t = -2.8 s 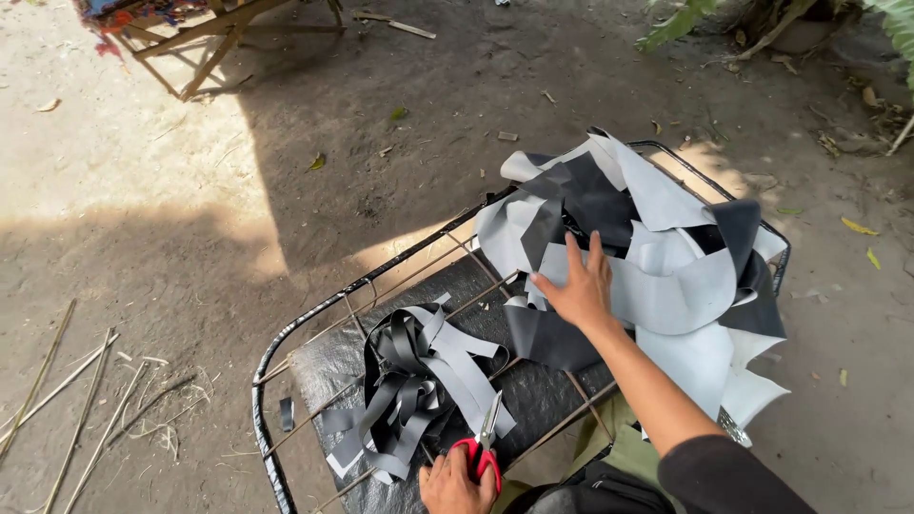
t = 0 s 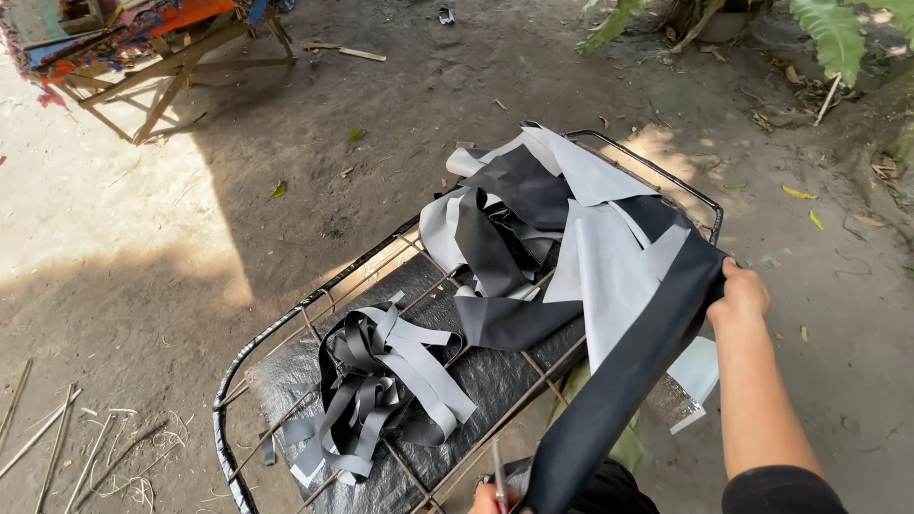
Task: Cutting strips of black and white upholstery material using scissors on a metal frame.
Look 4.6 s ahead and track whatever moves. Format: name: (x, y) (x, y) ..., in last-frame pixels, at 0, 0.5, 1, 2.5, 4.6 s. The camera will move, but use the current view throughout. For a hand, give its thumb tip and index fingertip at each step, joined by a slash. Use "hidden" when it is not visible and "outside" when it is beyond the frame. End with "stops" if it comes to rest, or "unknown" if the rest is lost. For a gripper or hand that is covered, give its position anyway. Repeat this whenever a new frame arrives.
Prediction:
red-handled scissors: hidden hidden hidden (389, 495) (425, 504)
wide black upholstery strip: (636, 364) (693, 229) (576, 197) (413, 417) (455, 349)
right hand: (727, 258)/(733, 267) (839, 128)/(804, 113) (556, 240)/(582, 221) (487, 395)/(458, 395) (497, 205)/(505, 216)

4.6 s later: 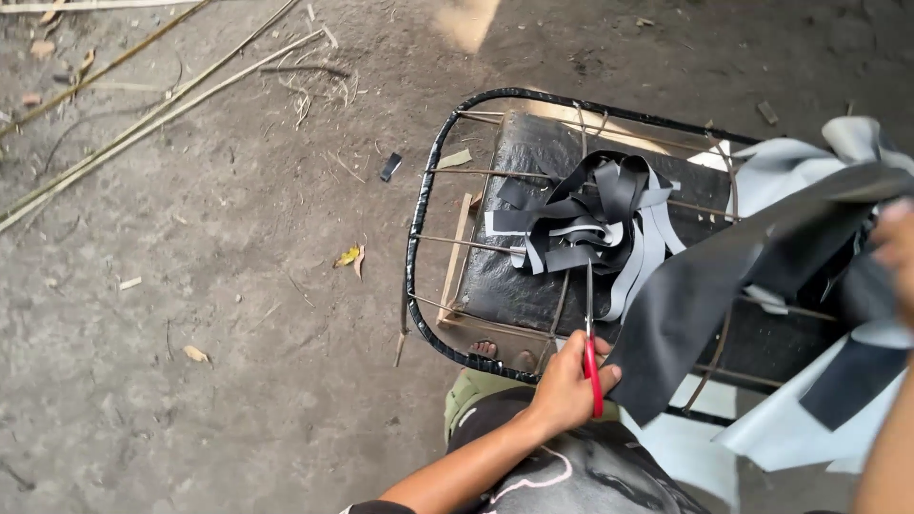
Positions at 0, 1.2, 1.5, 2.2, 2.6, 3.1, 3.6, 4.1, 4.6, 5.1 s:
red-handled scissors: (590, 347) (661, 342) (655, 361) (728, 328) (711, 372) (698, 372) (678, 369) (665, 367) stops
wide black upholstery strip: (707, 278) (704, 273) (695, 276) outside (808, 203) (757, 233) (718, 246) (723, 247) (715, 248) (715, 251)
left hand: (617, 370)/(605, 358) (693, 357)/(675, 345) (685, 371)/(668, 358) (780, 352)/(736, 324) (740, 409)/(710, 392) (708, 406)/(689, 392) (683, 402)/(671, 389) (664, 397)/(657, 383) (674, 391)/(665, 382) (666, 390)/(653, 391)
right hand: (894, 214)/(878, 230) (726, 347)/(734, 294) (712, 371)/(695, 339) outside (779, 273)/(783, 227) (747, 296)/(745, 251) (695, 328)/(687, 277) (701, 328)/(703, 268) (704, 317)/(709, 263) (704, 323)/(700, 275)

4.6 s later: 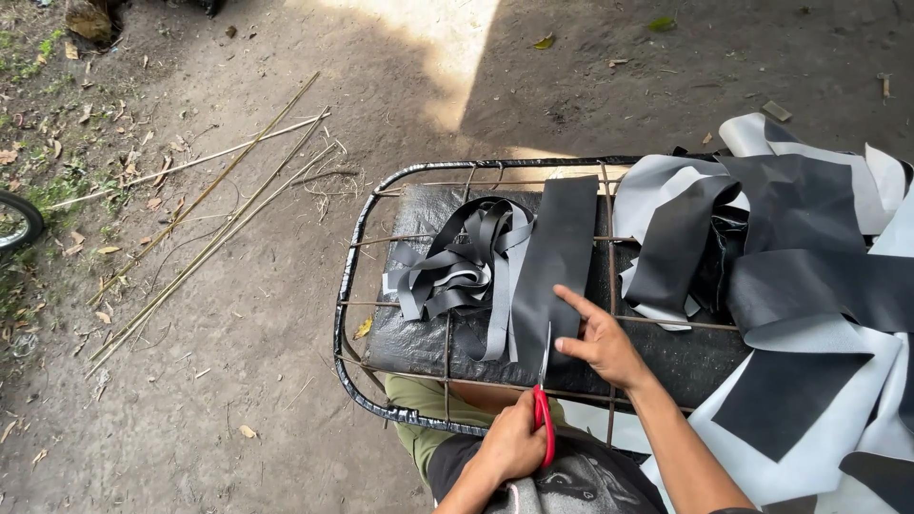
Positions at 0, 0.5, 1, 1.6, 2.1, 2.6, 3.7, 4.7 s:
wide black upholstery strip: (556, 274) (551, 277) (556, 277) (553, 276) (555, 274) (556, 279) (545, 289) (543, 304)
right hand: (556, 344)/(557, 290) (549, 351)/(546, 303) (557, 369)/(548, 302) (556, 365)/(550, 304) (556, 359)/(550, 303) (558, 345)/(555, 298) (552, 376)/(542, 308) (553, 350)/(544, 306)

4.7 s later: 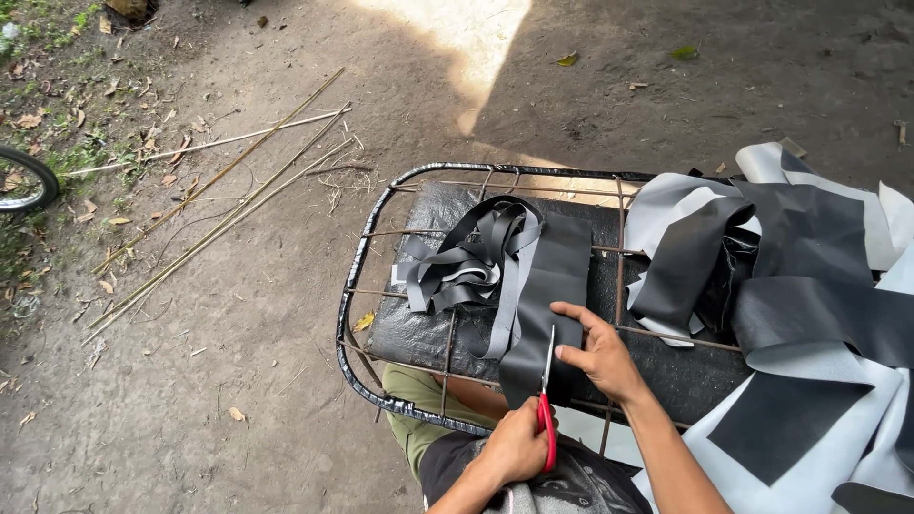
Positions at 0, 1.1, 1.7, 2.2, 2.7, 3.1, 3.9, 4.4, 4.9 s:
wide black upholstery strip: (550, 307) (540, 320) (534, 323) (530, 331) (532, 337) (529, 338) (533, 339) (532, 343) (530, 349)
right hand: (555, 353)/(551, 309) (546, 381)/(550, 307) (544, 375)/(543, 309) (541, 363)/(536, 307) (544, 352)/(541, 301) (542, 354)/(543, 305) (538, 356)/(551, 299) (526, 364)/(551, 309) (522, 371)/(528, 354)

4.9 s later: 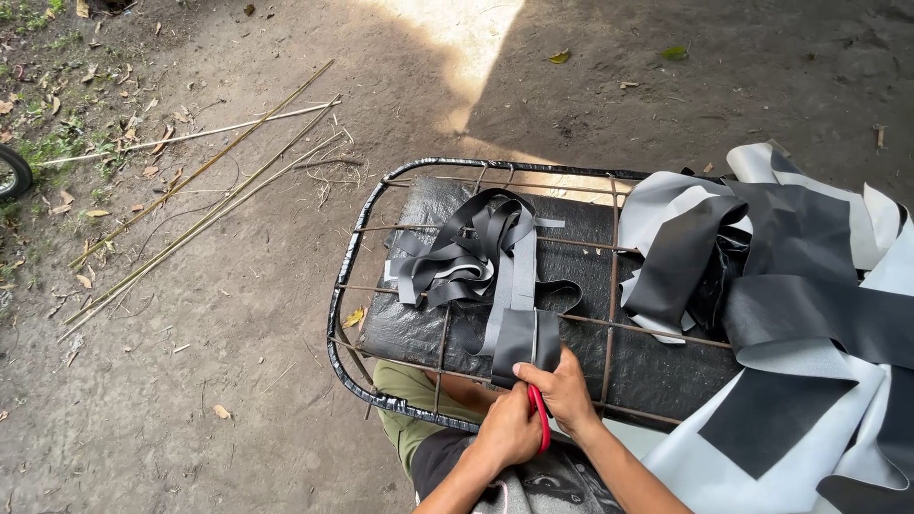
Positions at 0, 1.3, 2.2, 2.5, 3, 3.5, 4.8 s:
red-handled scissors: (534, 385) (546, 386) (531, 384) (514, 388) (459, 355) (421, 339) (521, 399)
wide black upholstery strip: (524, 346) (522, 366) (515, 363) (521, 348) (491, 345) (476, 362) (549, 279)
narrow black upholstery strip: hidden (591, 383) (583, 390) (576, 367) (559, 309) (512, 275) (512, 275)
left hand: (536, 410)/(531, 408) (544, 416)/(541, 423) (539, 413)/(533, 412) (538, 402)/(529, 383) (495, 371)/(475, 376) (464, 347)/(448, 332) (526, 443)/(523, 416)
right hand: (516, 367)/(523, 351) (540, 403)/(541, 392) (535, 400)/(525, 367) (539, 354)/(533, 345) (558, 199)/(537, 225) (477, 422)/(471, 394) (553, 295)/(565, 232)

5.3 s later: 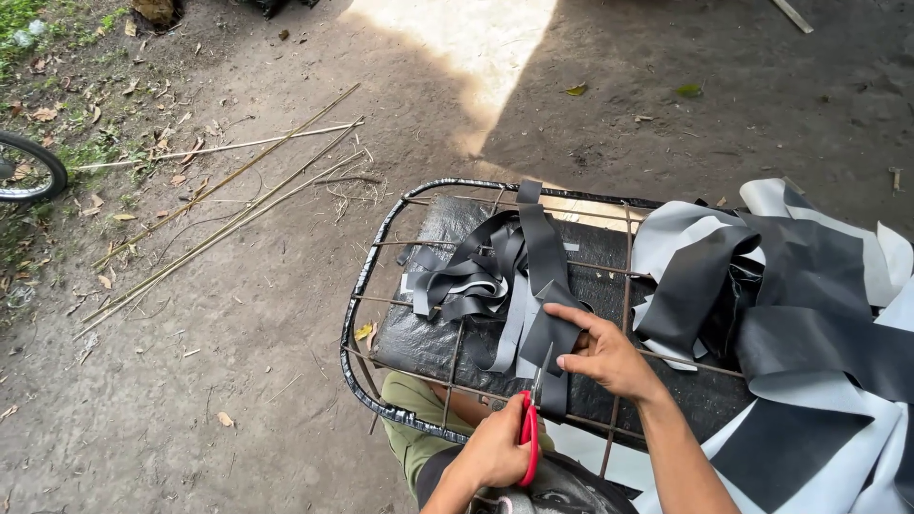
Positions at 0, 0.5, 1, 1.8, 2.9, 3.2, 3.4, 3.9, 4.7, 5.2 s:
wide black upholstery strip: (550, 336) (555, 331) (543, 321) (524, 295) (523, 297) (523, 301) (526, 301) (524, 302) (526, 307) (525, 313)
left hand: (532, 442)/(528, 421) (531, 437)/(538, 435) (538, 432)/(522, 434) (530, 427)/(518, 440) (527, 438)/(524, 437) (527, 440)/(522, 442) (530, 445)/(528, 440) (531, 442)/(530, 438) (529, 444)/(528, 436) (526, 437)/(524, 433)
right hand: (558, 363)/(544, 310) (551, 362)/(542, 308) (543, 395)/(534, 313) (528, 381)/(526, 312) (529, 386)/(522, 320) (530, 370)/(520, 326) (537, 374)/(530, 315) (538, 374)/(528, 324) (535, 370)/(524, 323) (537, 363)/(529, 325)

